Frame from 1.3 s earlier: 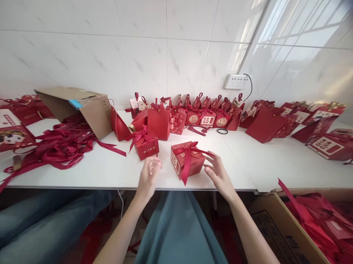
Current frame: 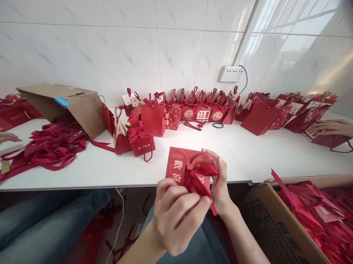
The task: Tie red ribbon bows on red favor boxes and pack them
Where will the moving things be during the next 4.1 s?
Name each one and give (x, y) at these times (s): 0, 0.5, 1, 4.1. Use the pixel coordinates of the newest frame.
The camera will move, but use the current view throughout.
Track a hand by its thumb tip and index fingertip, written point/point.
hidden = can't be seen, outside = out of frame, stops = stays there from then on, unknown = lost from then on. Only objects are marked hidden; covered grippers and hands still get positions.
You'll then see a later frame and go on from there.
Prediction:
red favor box with ribbon bow: (189, 170) (201, 169) (253, 156) hidden
left hand: (199, 199)/(208, 199) (167, 158)/(167, 158) (189, 180)/(196, 164) (149, 165)/(149, 160)

